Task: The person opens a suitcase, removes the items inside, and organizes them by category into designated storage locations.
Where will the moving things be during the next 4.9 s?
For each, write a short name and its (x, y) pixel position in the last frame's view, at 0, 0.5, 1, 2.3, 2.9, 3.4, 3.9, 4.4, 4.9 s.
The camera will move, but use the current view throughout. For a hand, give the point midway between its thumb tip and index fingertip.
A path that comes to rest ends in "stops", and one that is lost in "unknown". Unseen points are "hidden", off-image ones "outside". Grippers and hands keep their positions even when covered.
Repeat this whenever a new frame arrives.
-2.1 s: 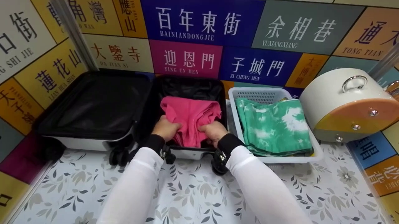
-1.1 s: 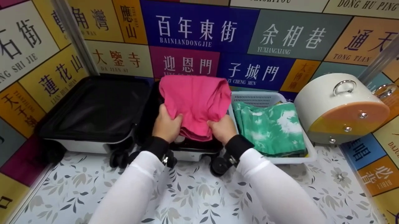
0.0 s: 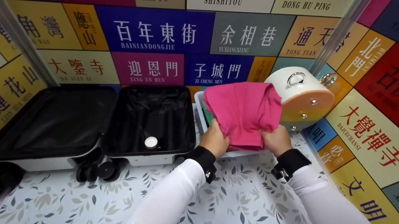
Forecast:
pink folded garment: (242, 114) (234, 118) stops
orange top drawer: (310, 100) (310, 100) (310, 100) (310, 100) (310, 100) (309, 99) (307, 100) (301, 99) (302, 106)
left hand: (226, 125) (223, 126) (225, 129) (223, 127) (170, 114) (151, 120) (149, 123) (155, 124) (157, 124)
right hand: (264, 126) (263, 119) (256, 125) (252, 127) (305, 105) (312, 98) (309, 98) (304, 98) (307, 105)

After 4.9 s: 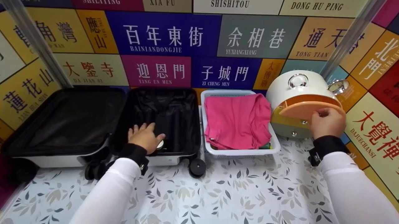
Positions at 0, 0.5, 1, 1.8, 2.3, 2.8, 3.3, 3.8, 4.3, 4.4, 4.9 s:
small round white compact: (160, 144) (160, 144) (161, 143) (161, 144) (161, 141) (161, 138) (186, 131) (213, 145) (229, 141) (241, 131) (304, 99)
orange top drawer: (312, 110) (312, 115) (311, 115) (311, 115) (313, 116) (314, 124) stops
left hand: (163, 125) (163, 129) (170, 140) (166, 150) unknown
right hand: (317, 109) (321, 116) (323, 116) (326, 116) (327, 118) (320, 113) (260, 115) (215, 149) (227, 134) (239, 124) (302, 93)

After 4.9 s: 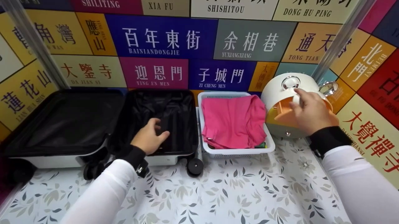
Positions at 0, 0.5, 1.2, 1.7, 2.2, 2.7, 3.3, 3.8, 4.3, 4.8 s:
small round white compact: (296, 99) (306, 104) (311, 97) (294, 100) hidden hidden hidden hidden hidden hidden
orange top drawer: (292, 115) (292, 115) (292, 115) (292, 115) (292, 115) (292, 115) (302, 114) (301, 107) (300, 102) (303, 105)
yellow middle drawer: (272, 117) (272, 117) (272, 117) (272, 117) (272, 117) (272, 117) (272, 117) (272, 117) (272, 117) (286, 115)
left hand: (169, 122) (159, 126) stops
right hand: (295, 93) (306, 97) (310, 91) (294, 103) (294, 108) (293, 99) (307, 116) (302, 112) stops

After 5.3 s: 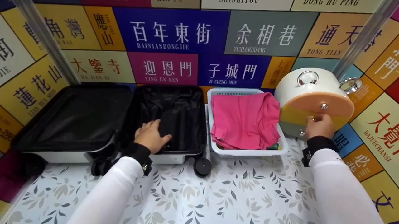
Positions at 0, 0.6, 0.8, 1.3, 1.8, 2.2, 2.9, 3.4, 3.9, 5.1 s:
yellow middle drawer: (307, 118) (306, 118) (306, 117) (312, 120) (321, 126) (325, 129) (325, 130) stops
black cosmetic tube: hidden hidden hidden hidden hidden hidden hidden hidden (174, 139) (204, 136)
right hand: (315, 113) (315, 116) (315, 116) (318, 119) (322, 128) (324, 131) (328, 132) (335, 129) (337, 130) (240, 132)

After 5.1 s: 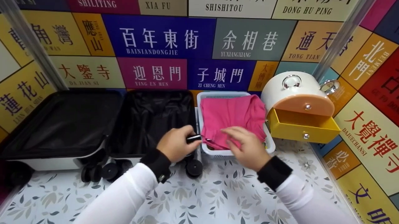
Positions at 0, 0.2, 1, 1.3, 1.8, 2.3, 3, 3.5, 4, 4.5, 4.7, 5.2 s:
yellow middle drawer: (304, 128) (304, 128) (304, 128) (304, 128) (304, 128) (304, 128) (304, 128) (304, 128) (303, 127) (301, 125) (299, 122) (294, 116)
black cosmetic tube: (194, 138) (205, 145) (239, 122) (283, 112) (309, 119) (307, 122) hidden hidden hidden hidden hidden hidden
left hand: (201, 138) (209, 144) (191, 129) (173, 127) (166, 129) unknown
right hand: (228, 132) (212, 141) (249, 122) (291, 111) (318, 117) (317, 119) (312, 119) (311, 120) (305, 131) (302, 131) (299, 129) (292, 123)

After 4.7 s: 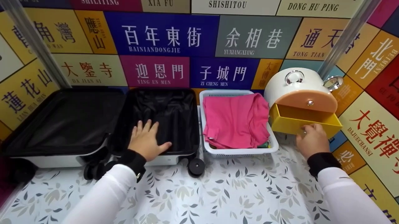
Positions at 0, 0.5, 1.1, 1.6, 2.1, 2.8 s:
yellow middle drawer: (305, 121) (299, 115) (298, 113) (297, 113) (294, 110) (292, 111)
right hand: (303, 129) (295, 122) (293, 124) (294, 121) (294, 113) (289, 112)

